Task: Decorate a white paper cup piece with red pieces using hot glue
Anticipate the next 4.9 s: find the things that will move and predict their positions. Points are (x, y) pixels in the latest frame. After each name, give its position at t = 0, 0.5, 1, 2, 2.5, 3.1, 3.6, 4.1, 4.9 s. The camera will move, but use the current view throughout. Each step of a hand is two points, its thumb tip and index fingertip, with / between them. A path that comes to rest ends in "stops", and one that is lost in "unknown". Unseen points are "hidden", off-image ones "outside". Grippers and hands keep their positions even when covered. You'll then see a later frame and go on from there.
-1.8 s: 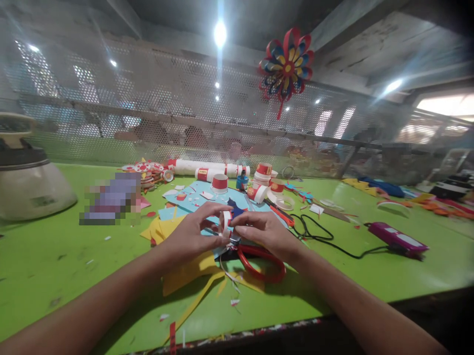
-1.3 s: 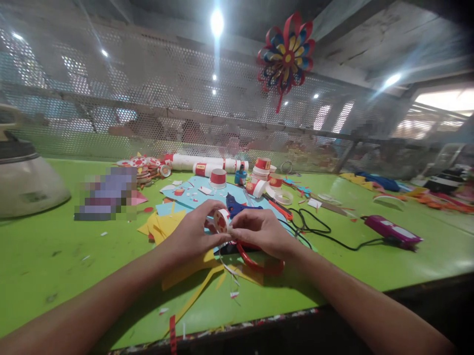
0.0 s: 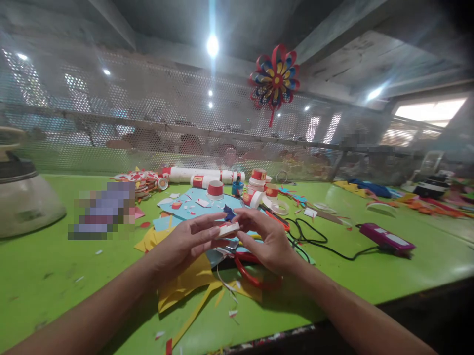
white paper cup piece with red decorations: (228, 230) (224, 233) (224, 228) (213, 220) (213, 224) (203, 208) (197, 206) (207, 213) (207, 216)
large red-handled scissors: (247, 263) (247, 263) (247, 263) (241, 258) (245, 260) (247, 250) (274, 241) (262, 282) (261, 289)
left hand: (221, 230)/(230, 217) (222, 242)/(226, 206) (212, 225)/(224, 212) (217, 236)/(217, 209) (219, 239)/(223, 210) (193, 214)/(207, 191) (188, 205)/(204, 191) (198, 218)/(214, 199) (205, 222)/(218, 205)
right hand: (239, 233)/(232, 215) (242, 231)/(234, 229) (241, 236)/(235, 236) (254, 263)/(234, 248) (250, 264)/(235, 243) (248, 256)/(238, 239) (273, 261)/(254, 239) (252, 300)/(247, 277) (246, 308)/(243, 289)

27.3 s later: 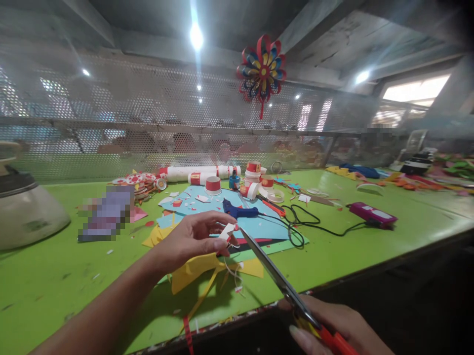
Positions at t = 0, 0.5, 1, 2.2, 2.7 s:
left hand: (228, 246)/(237, 226) (233, 255)/(239, 225) (236, 249)/(236, 221) (237, 243)/(232, 217) (236, 240)/(232, 213)

